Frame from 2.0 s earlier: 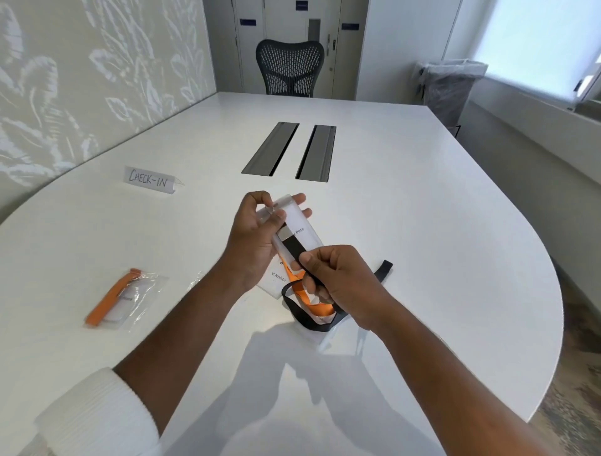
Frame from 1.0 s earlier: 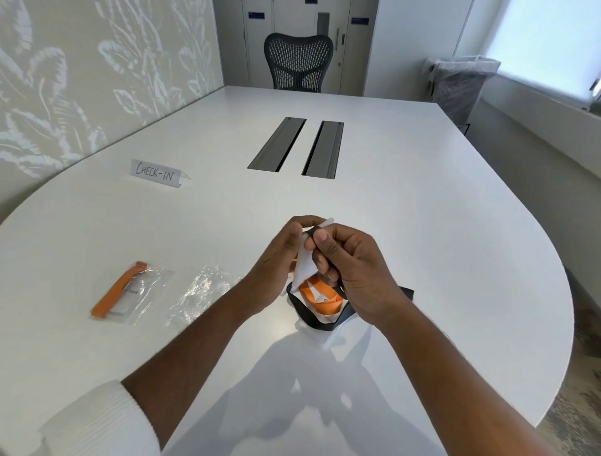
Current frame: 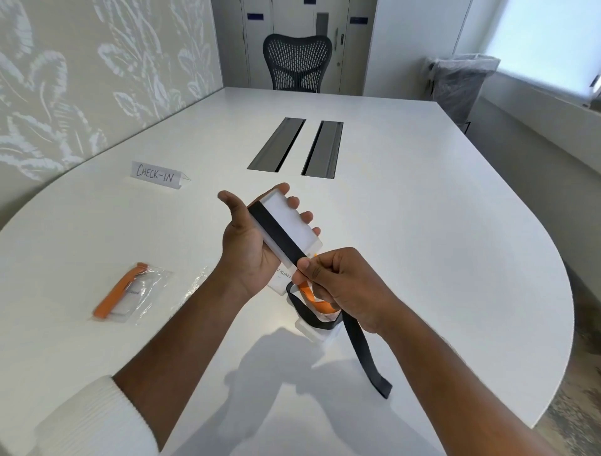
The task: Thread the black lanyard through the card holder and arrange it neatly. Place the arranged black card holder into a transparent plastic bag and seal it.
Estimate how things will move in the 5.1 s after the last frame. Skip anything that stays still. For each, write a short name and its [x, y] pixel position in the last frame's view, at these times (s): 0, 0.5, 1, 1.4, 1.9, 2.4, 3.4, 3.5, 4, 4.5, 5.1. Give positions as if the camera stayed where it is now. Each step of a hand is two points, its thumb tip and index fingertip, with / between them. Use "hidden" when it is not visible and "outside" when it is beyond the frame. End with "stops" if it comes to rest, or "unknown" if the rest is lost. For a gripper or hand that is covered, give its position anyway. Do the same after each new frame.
card holder with black lanyard: [284, 228] [287, 231] [323, 247] [290, 224] [287, 227] [302, 250] [272, 248] [269, 249] [265, 273] [278, 339] [279, 352]
left hand: [228, 189]/[291, 190] [234, 194]/[279, 196] [321, 236]/[336, 222] [245, 191]/[289, 188] [237, 199]/[278, 192] [285, 244]/[304, 228] [279, 242]/[264, 220] [277, 244]/[261, 221] [269, 257]/[260, 252] [264, 345]/[266, 319] [262, 359]/[270, 325]
right hand: [302, 258]/[298, 286] [309, 256]/[302, 280] [325, 235]/[316, 261] [306, 248]/[298, 275] [303, 254]/[292, 283] [320, 233]/[316, 265] [281, 274]/[290, 311] [288, 277]/[299, 291] [291, 285]/[289, 278] [304, 333]/[309, 325] [303, 341]/[307, 339]

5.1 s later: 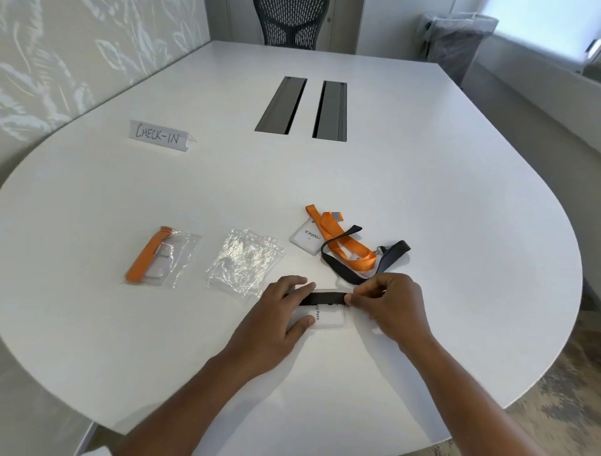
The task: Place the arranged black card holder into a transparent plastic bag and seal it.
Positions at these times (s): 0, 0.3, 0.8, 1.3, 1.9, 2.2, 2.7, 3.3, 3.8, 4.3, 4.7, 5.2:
transparent plastic bag: [244, 261] [244, 261] [237, 264] [235, 236] [313, 230] [333, 249] [353, 240] [349, 199] [347, 220] [346, 235] [343, 260] [266, 308]
left hand: [311, 313]/[314, 282] [250, 278]/[243, 253] [238, 280]/[230, 257] [227, 258]/[226, 238] [309, 230]/[310, 234] [321, 237]/[323, 239] [314, 240]/[316, 246] [348, 223]/[350, 227] [302, 215]/[300, 189] [317, 221]/[306, 188] [349, 276]/[338, 222] [281, 328]/[281, 270]
right hand: [345, 296]/[352, 294] [301, 260]/[307, 264] [259, 245]/[262, 241] [282, 238]/[285, 223] [312, 248]/[338, 236] [326, 239]/[331, 240] [363, 238]/[367, 235] [353, 230]/[352, 214] [353, 229]/[359, 202] [346, 256]/[353, 212] [347, 250]/[339, 237] [341, 294]/[351, 288]

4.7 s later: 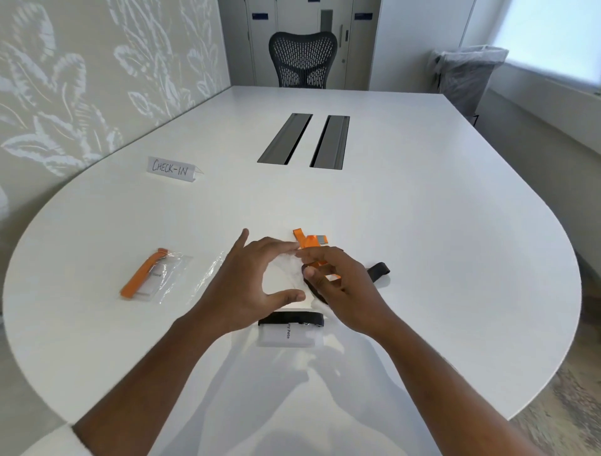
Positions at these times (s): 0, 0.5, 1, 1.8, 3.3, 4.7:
card holder with black lanyard: [290, 328] [290, 328] [294, 326] [288, 320] [300, 308] [261, 292]
transparent plastic bag: [285, 275] [228, 321] [192, 319] [191, 322] [234, 342] [257, 293]
left hand: [306, 292]/[298, 242] [248, 343]/[255, 288] [271, 308]/[263, 311] [267, 295]/[251, 317] [260, 386]/[259, 291] [236, 273]/[243, 273]
right hand: [307, 267]/[300, 255] [312, 313]/[323, 307] [315, 313]/[322, 309] [315, 317]/[316, 313] [331, 304]/[329, 297] [290, 286]/[303, 271]

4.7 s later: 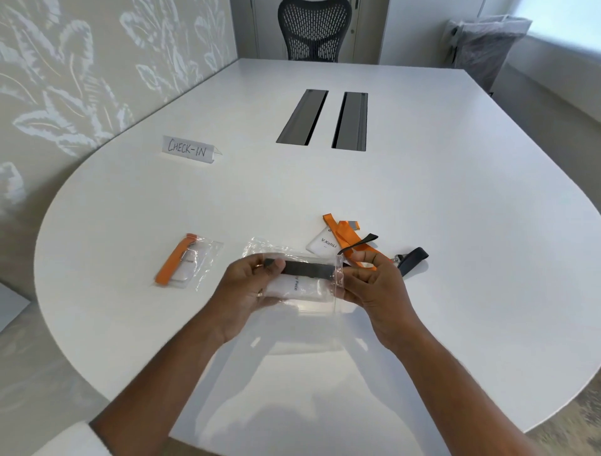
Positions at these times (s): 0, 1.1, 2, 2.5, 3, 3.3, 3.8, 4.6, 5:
card holder with black lanyard: [302, 281] [279, 311] [280, 316] [283, 317] [296, 296] [294, 292] [226, 270] [184, 262] [187, 261]
transparent plastic bag: [302, 283] [286, 311] [288, 316] [289, 316] [303, 296] [298, 294] [230, 271] [191, 264] [193, 263]
left hand: [283, 264]/[286, 262] [298, 285]/[291, 288] [285, 276]/[286, 274] [289, 277]/[289, 275] [294, 279]/[293, 271] [290, 272]/[288, 267] [187, 262]/[178, 249] [184, 263]/[188, 239] [218, 260]/[219, 234]
right hand: [336, 277]/[348, 260] [322, 269]/[316, 282] [315, 274]/[306, 282] [312, 272]/[304, 281] [318, 271]/[316, 272] [311, 289]/[316, 272] [242, 267]/[255, 254] [219, 253]/[227, 248] [248, 276]/[252, 264]

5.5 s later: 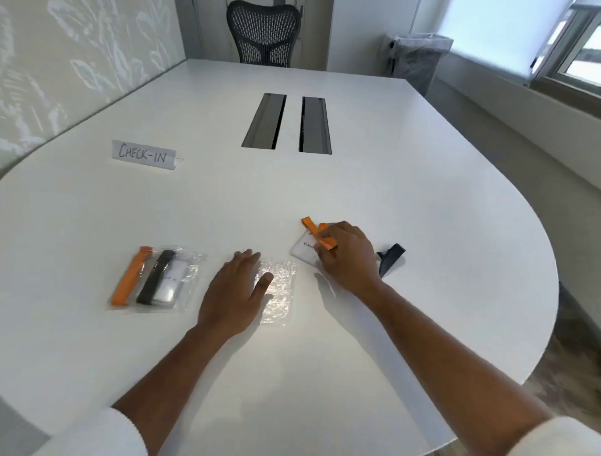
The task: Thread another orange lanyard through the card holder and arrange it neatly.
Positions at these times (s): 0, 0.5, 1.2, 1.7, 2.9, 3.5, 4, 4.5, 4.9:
card holder with orange lanyard: [324, 236] [335, 244] [325, 198] [320, 226] [325, 223] [326, 201] [315, 194] [313, 198] [338, 213]
left hand: [266, 274]/[258, 252] [267, 277]/[261, 255] [319, 198]/[308, 163] [328, 213]/[335, 200] [324, 199]/[321, 195] [337, 192]/[319, 183] [313, 177]/[298, 167] [304, 180]/[288, 176] [331, 201]/[342, 190]
right hand: [321, 246]/[320, 239] [335, 228]/[330, 226] [357, 183]/[344, 179] [354, 189]/[343, 185] [333, 217]/[335, 215] [337, 211]/[324, 232] [334, 225]/[325, 248] [331, 223]/[323, 244] [352, 205]/[342, 228]

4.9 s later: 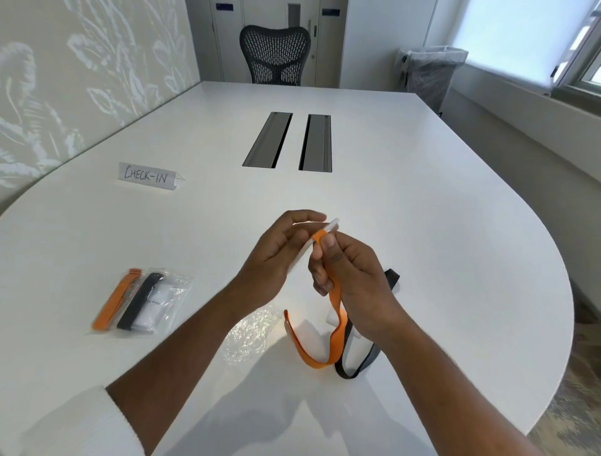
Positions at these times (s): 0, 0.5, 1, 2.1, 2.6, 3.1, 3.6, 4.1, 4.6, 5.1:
card holder with orange lanyard: [313, 243] [286, 225] [290, 219] [285, 224] [291, 226] [300, 238] [309, 256] [286, 231] [299, 237] [318, 256]
left hand: [305, 230]/[320, 217] [259, 197]/[287, 190] [254, 185]/[281, 177] [249, 197]/[293, 196] [251, 201]/[295, 195] [267, 226]/[265, 209] [305, 235]/[332, 240] [245, 207]/[293, 202] [264, 214]/[269, 197] [306, 266]/[314, 240]
right hand: [325, 236]/[313, 260] [302, 252]/[293, 271] [306, 251]/[296, 278] [295, 247]/[287, 277] [303, 245]/[290, 287] [312, 246]/[311, 284] [319, 227]/[315, 265] [301, 257]/[294, 290] [314, 254]/[307, 291] [328, 249]/[316, 277]

